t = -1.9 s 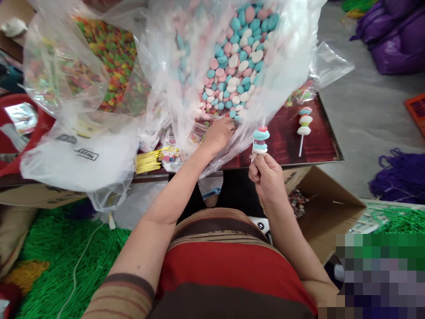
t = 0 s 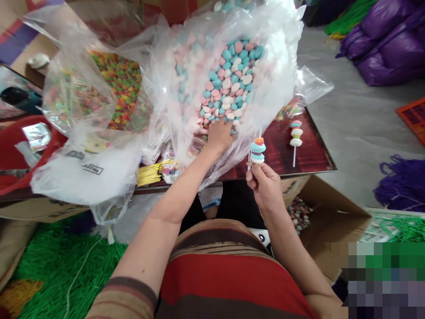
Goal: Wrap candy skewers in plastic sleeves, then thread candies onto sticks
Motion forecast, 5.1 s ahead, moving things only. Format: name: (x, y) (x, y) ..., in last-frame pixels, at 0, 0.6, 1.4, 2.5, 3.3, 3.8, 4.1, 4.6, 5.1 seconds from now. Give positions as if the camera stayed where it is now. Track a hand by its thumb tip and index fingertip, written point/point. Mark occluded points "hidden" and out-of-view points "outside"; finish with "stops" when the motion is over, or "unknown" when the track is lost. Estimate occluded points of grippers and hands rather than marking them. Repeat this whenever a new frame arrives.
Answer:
blue and white candy skewer: (258, 152) (253, 150) (256, 151) (233, 135) (227, 139) (219, 164) (220, 165) (224, 167) (221, 160)
orange gummy candy: (259, 141) (252, 139) (255, 138) (229, 124) (220, 128) (210, 156) (211, 158) (214, 160) (215, 154)
blue and white marshmallow: hidden hidden hidden (221, 155) (217, 156) (206, 144) (206, 145) (213, 152) hidden
left hand: (230, 133)/(231, 129) (231, 134)/(232, 129) (222, 136)/(226, 133) (219, 151)/(221, 149) (219, 153)/(217, 152) (204, 140)/(202, 145) (205, 142)/(202, 142) (215, 154)/(213, 150) unknown
right hand: (251, 162)/(247, 166) (249, 160)/(245, 164) (251, 160)/(247, 165) (219, 150)/(228, 156) (218, 151)/(223, 155) (221, 179)/(216, 183) (222, 180)/(218, 186) (228, 181)/(223, 185) (220, 174)/(219, 178)

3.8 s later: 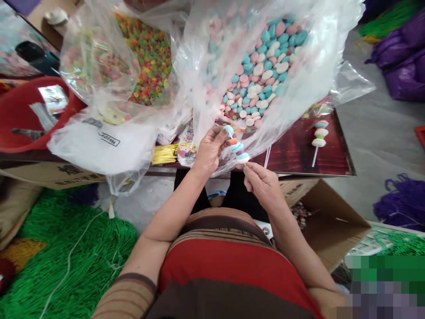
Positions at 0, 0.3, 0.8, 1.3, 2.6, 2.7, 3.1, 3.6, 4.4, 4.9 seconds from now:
blue and white candy skewer: (240, 152) (240, 154) (245, 156) (241, 149) (235, 154) (232, 156) (238, 150) (325, 133) (295, 127) (295, 127)
blue and white marshmallow: (228, 130) (228, 131) (235, 139) hidden (231, 137) (228, 139) (235, 134) (327, 123) (299, 120) (299, 120)
left hand: (230, 125)/(226, 130) (231, 126)/(226, 127) (239, 140)/(237, 136) unknown
right hand: (242, 166)/(235, 170) (243, 167)/(236, 173) (251, 169)/(243, 173) (241, 161)/(237, 166) (239, 164)/(234, 172) (238, 166)/(233, 174) (242, 162)/(237, 171) (318, 150)/(315, 147) (272, 139)/(273, 139) (269, 145)/(270, 139)

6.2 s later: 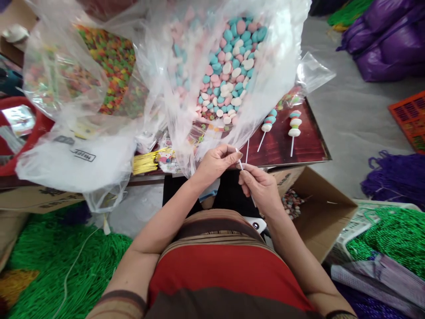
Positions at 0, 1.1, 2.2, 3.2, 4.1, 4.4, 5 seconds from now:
white plastic stick: (246, 181) (227, 108) hidden (230, 176) (246, 154) (253, 155) (249, 156)
white marshmallow: hidden (207, 123) (208, 140) (215, 146) (246, 148) (253, 150) (249, 152)
left hand: (246, 151)/(238, 156) (209, 123)/(209, 118) (211, 135)/(212, 138) (218, 149)/(217, 142) (219, 136)/(225, 132) (217, 127)/(218, 130) (202, 124)/(207, 126)
right hand: (241, 171)/(236, 166) (231, 114)/(233, 114) unknown

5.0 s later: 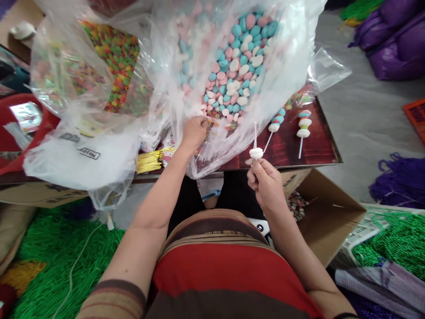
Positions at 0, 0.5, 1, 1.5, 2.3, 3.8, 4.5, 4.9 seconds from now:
white plastic stick: (256, 157) (254, 159) (246, 162) (238, 166) (233, 165) (240, 115) (239, 123) (236, 127)
white marshmallow: (256, 153) (254, 155) (245, 158) (236, 160) (231, 160) (238, 109) (238, 114) (235, 119)
orange gummy candy: hidden hidden hidden (223, 133) (223, 140) (234, 102) (237, 107) (233, 111)
left hand: (207, 123)/(212, 125) (213, 120)/(216, 124) (218, 126)/(221, 124) (226, 132)/(220, 133) (222, 129)/(222, 137) (226, 119)/(227, 120) (221, 128)/(230, 130) (218, 120)/(219, 130)
right hand: (253, 157)/(247, 163) (251, 160)/(244, 165) (243, 164)/(237, 170) (234, 166)/(229, 171) (231, 168)/(225, 172) (233, 115)/(235, 117) (229, 120)/(231, 125) (226, 127)/(229, 134)

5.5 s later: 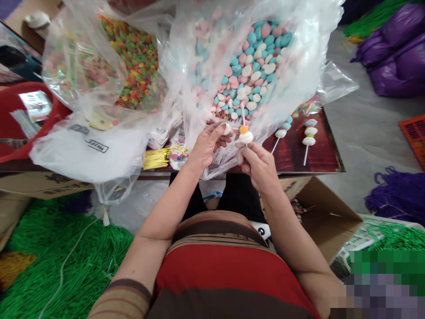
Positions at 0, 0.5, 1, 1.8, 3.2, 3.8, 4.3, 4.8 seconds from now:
white plastic stick: (246, 143) (240, 162) (243, 164) (245, 157) (257, 156) (244, 160) (244, 162) (248, 165)
white marshmallow: (246, 137) (238, 157) (241, 159) (243, 152) (256, 149) (242, 154) (242, 157) (245, 159)
orange gummy candy: (244, 129) (234, 151) (237, 153) (242, 147) (254, 143) (239, 148) (239, 149) (241, 154)
pink and white marshmallow: (226, 128) (225, 126) (230, 136) (242, 140) (254, 136) (238, 141) (238, 142) (238, 147)
red-orange gummy candy: hidden hidden hidden hidden hidden (232, 125) (232, 130) (233, 140)
left hand: (228, 121)/(227, 127) (225, 121)/(225, 123) (233, 135)/(231, 130) (242, 140)/(248, 138) (229, 107)/(224, 110) (233, 119)/(230, 126) (230, 119)/(227, 127) (229, 134)/(232, 133)
right hand: (241, 146)/(237, 149) (237, 165)/(232, 172) (241, 167)/(234, 173) (239, 154)/(237, 164) (255, 153)/(245, 160) (241, 158)/(235, 166) (240, 162)/(233, 169) (243, 166)/(237, 173)

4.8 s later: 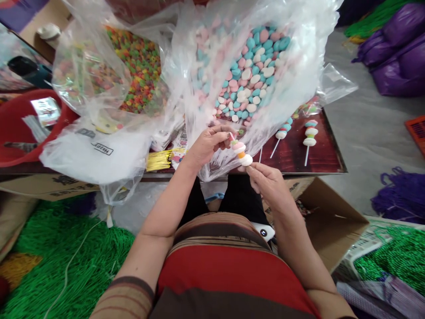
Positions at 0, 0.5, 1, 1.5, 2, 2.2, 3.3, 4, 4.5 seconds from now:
white plastic stick: (249, 166) (247, 165) (243, 165) (259, 160) (270, 157) (272, 158) (266, 161) stops
white marshmallow: (246, 160) (244, 159) (241, 161) (257, 155) (271, 152) (273, 153) (265, 155) stops
orange gummy candy: (242, 155) (240, 154) (238, 155) (255, 150) (270, 146) (272, 146) (264, 150) stops
pink and white marshmallow: (239, 148) (238, 148) (236, 148) (255, 143) (273, 138) (274, 139) (265, 142) (263, 143) (261, 143)
red-orange gummy candy: (234, 142) (234, 141) (233, 141) (253, 137) (273, 129) (275, 130) (265, 134) (263, 135) (261, 135)
left hand: (229, 135)/(233, 134) (229, 131)/(228, 130) (235, 135)/(233, 131) (239, 124)/(243, 128) unknown
right hand: (243, 166)/(238, 174) (243, 166)/(237, 172) (241, 165)/(235, 172) (252, 157)/(248, 166) (266, 155)/(259, 158) (267, 156)/(260, 158) (261, 159)/(254, 163) stops

